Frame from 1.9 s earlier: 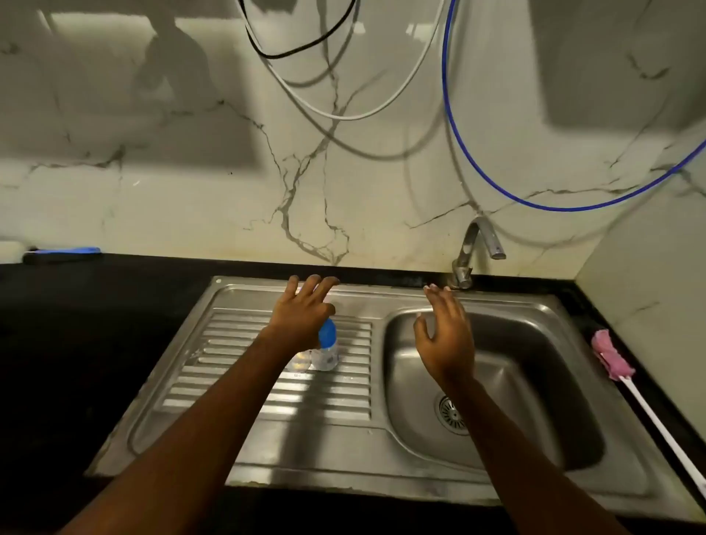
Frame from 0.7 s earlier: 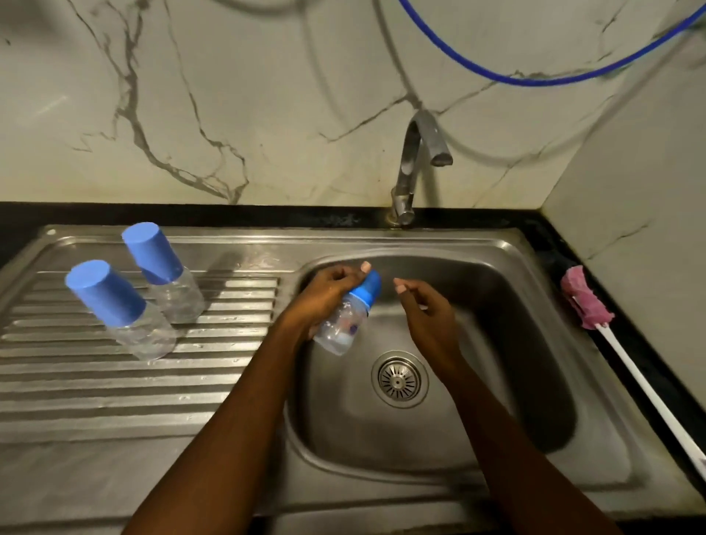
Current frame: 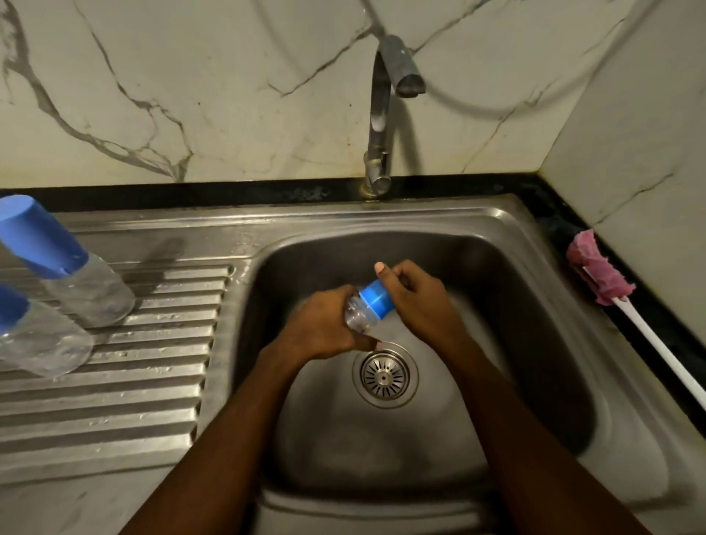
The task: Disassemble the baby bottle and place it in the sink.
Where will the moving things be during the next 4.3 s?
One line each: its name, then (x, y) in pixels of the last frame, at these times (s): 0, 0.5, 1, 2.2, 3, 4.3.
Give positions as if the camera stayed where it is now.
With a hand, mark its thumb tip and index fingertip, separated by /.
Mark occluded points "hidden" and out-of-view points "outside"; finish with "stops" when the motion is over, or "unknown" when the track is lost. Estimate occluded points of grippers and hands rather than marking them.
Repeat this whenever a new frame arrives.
small printed clear bottle body: (356, 315) (335, 303) (342, 297) (352, 304) (353, 301) (399, 301)
dark blue bottle cap: (385, 291) (439, 270) (433, 323) stops
bright blue screw ring: (374, 301) (344, 280) (351, 278) (376, 297) (423, 275) (397, 275)
clear bottle nipple: hidden (356, 262) (366, 263) hidden (444, 275) (417, 274)
left hand: (382, 346)/(365, 306) (356, 319)/(351, 304) (362, 321)/(340, 284) (370, 332)/(357, 301) (369, 325)/(353, 290) (383, 262)/(395, 280)
right hand: (379, 266)/(387, 287) (455, 251)/(438, 262) (425, 339)/(442, 309) (379, 282)/(380, 289) (419, 293)/(420, 262) (397, 292)/(408, 269)

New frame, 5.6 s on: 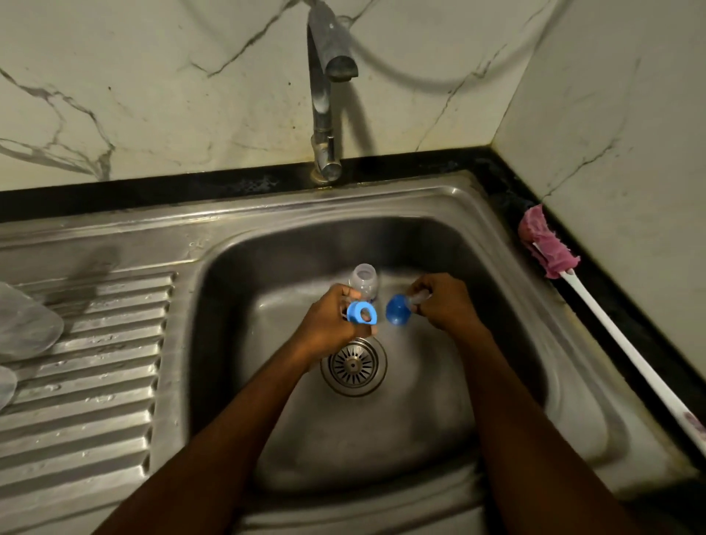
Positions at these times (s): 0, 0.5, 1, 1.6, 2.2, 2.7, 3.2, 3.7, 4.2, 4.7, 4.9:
bright blue screw ring: (361, 313) (396, 333) stops
clear bottle nipple: (418, 298) (420, 318) (418, 323) hidden hidden hidden hidden hidden hidden hidden hidden
tall clear bottle body: (6, 386) (6, 386) (6, 386) (6, 386) (59, 368) (102, 353) (242, 314) (330, 289) (312, 292) (317, 299) (330, 296)
periwinkle bottle cap: outside outside outside outside outside (80, 316) (309, 295) (358, 271) (402, 355) (414, 378) (414, 378)
periwinkle screw ring: hidden hidden hidden outside hidden hidden hidden (337, 286) (313, 282) (320, 292) (337, 288)
clear bottle nipple: hidden hidden hidden hidden hidden hidden hidden hidden (324, 266) (335, 280) (350, 278)
left hand: (376, 331)/(360, 303) (411, 346)/(398, 331) (387, 349)/(374, 344) (262, 281)/(256, 275) outside (37, 357)/outside (301, 323)/(293, 280) (331, 314)/(318, 292) (327, 310)/(303, 292) (330, 325)/(305, 299) (348, 324)/(326, 298)
right hand: (412, 307)/(411, 294) (426, 320)/(422, 310) (433, 314)/(426, 303) (323, 259)/(319, 255) (138, 269)/(120, 262) (160, 260)/(148, 271) (309, 268)/(311, 284) (341, 251)/(346, 264) (395, 366)/(412, 344) (382, 352)/(415, 316) (355, 266)/(360, 293)

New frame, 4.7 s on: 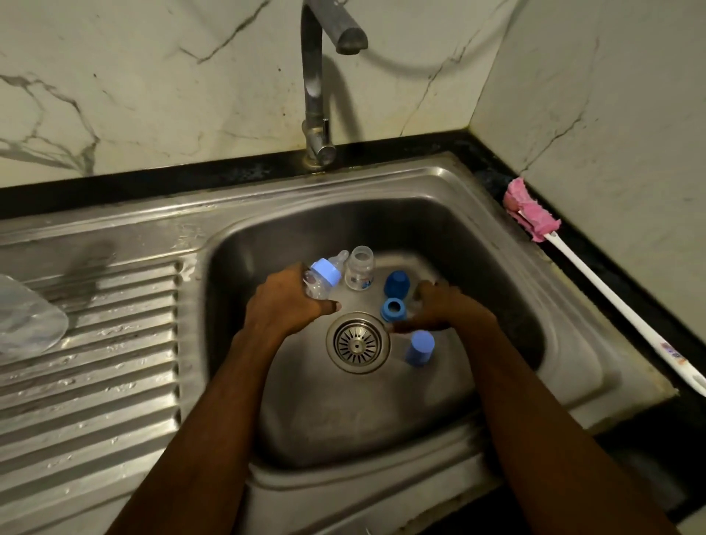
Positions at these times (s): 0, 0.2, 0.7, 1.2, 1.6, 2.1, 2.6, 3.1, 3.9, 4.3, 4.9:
tall clear bottle body: (316, 286) (328, 281) (352, 275) (335, 290) (334, 284) (341, 281) (367, 308) (387, 355) (381, 354) (399, 371) (402, 375)
periwinkle screw ring: (325, 272) (342, 267) (369, 257) (355, 255) (352, 260) (361, 258) (412, 232) (399, 247) (386, 254) (384, 257) (333, 264)
clear bottle nipple: (340, 259) (355, 255) (392, 241) (373, 229) (368, 244) (377, 245) (431, 237) (420, 244) (403, 253) (402, 255) (351, 258)
left hand: (339, 303)/(311, 280) (357, 300)/(333, 277) (369, 300)/(340, 263) (349, 315)/(356, 306) (347, 317)/(342, 301) (364, 311)/(354, 296) (381, 343)/(377, 321) (404, 391)/(393, 339) (386, 372)/(391, 348) (394, 395)/(404, 359) (322, 235)/(339, 279)
right hand: (389, 326)/(415, 291) (363, 240)/(366, 269) (367, 227)/(370, 250) (339, 236)/(348, 250) (358, 265)/(347, 251) (368, 267)/(357, 244) (406, 241)/(416, 217) (394, 255)/(406, 236) (382, 262)/(392, 241) (381, 266)/(390, 243) (339, 271)/(344, 260)

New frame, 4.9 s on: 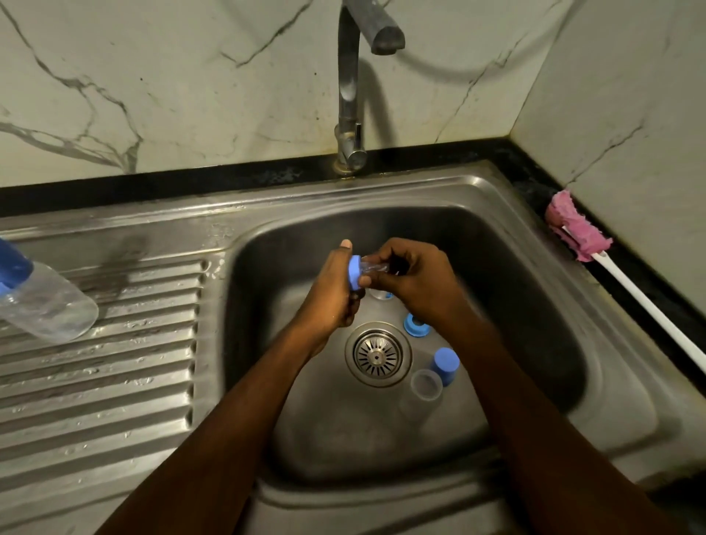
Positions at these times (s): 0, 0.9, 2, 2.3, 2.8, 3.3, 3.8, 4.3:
periwinkle screw ring: (356, 272) (352, 274) (358, 261) (358, 261) (360, 281) (387, 345) (418, 366) (414, 371)
clear bottle nipple: (375, 267) hidden hidden (402, 236) (415, 260) hidden hidden hidden
left hand: (347, 242)/(362, 288) (342, 235)/(360, 270) (343, 242)/(365, 272) (348, 242)/(357, 277) (378, 285)/(365, 269) (395, 370)/(394, 346) (421, 372)/(420, 360) (378, 339)/(394, 323)
right hand: (361, 280)/(368, 269) (359, 256)/(357, 262) (365, 248)/(360, 246) (406, 232)/(397, 229) (408, 269)/(401, 256) (490, 361)/(483, 346) (471, 378)/(467, 356) (470, 324)/(457, 314)

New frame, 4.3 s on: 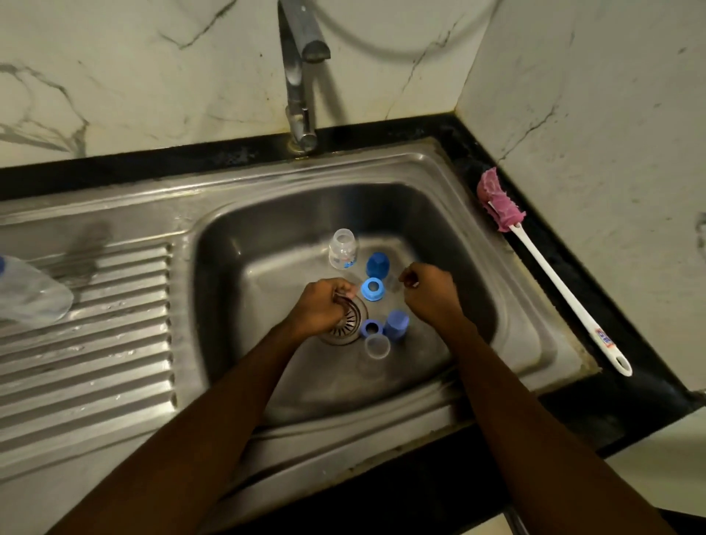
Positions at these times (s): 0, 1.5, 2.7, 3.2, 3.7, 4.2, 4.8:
tall clear bottle body: (33, 293) (213, 255) (263, 249) (293, 258) (298, 253) (295, 261) (281, 247)
periwinkle bottle cap: hidden (241, 228) (305, 276) hidden hidden hidden (301, 276)
periwinkle screw ring: hidden (223, 243) (264, 232) (297, 244) (308, 239) (310, 247) (327, 225)
clear bottle nipple: hidden hidden (269, 214) (312, 228) (326, 220) (326, 230) (344, 227)
left hand: (337, 305)/(351, 290) (234, 266)/(216, 214) (282, 267)/(255, 239) (311, 277)/(282, 241) (312, 279)/(296, 250) (311, 284)/(297, 256) (308, 268)/(282, 246)
right hand: (413, 289)/(404, 280) (253, 197)/(258, 205) (300, 280)/(303, 263) (286, 224)/(298, 250) (296, 219)/(311, 236) (296, 232)/(312, 250) (326, 235)/(328, 211)

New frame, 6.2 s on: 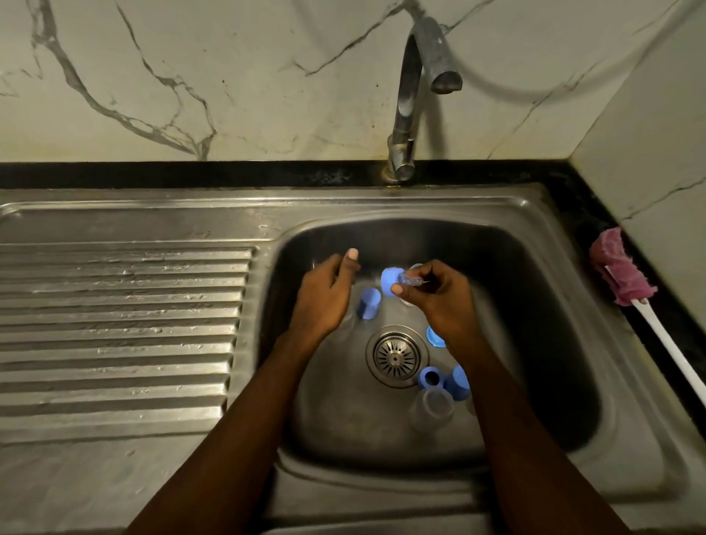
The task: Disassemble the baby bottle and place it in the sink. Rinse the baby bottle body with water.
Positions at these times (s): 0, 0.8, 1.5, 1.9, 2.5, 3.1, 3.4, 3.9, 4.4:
periwinkle screw ring: (393, 281) (370, 277) (367, 278) (348, 253) (331, 344) stops
clear bottle nipple: (413, 280) (384, 271) (378, 269) (406, 263) (371, 337) (358, 328) (354, 329) hidden hidden
left hand: (353, 251)/(357, 274) (373, 276)/(366, 277) (350, 256)/(370, 285) (356, 240)/(357, 258) (343, 363)/(327, 335) (337, 355)/(322, 345) (336, 352)/(316, 346) (343, 344)/(310, 331) (383, 207)/(378, 213)
right hand: (390, 287)/(406, 280) (380, 263)/(380, 277) (384, 262)/(379, 271) (415, 254)/(405, 260) (372, 339)/(378, 332) (361, 333)/(365, 328) (361, 338)/(364, 333) (386, 311)/(385, 319) (423, 219)/(416, 230)

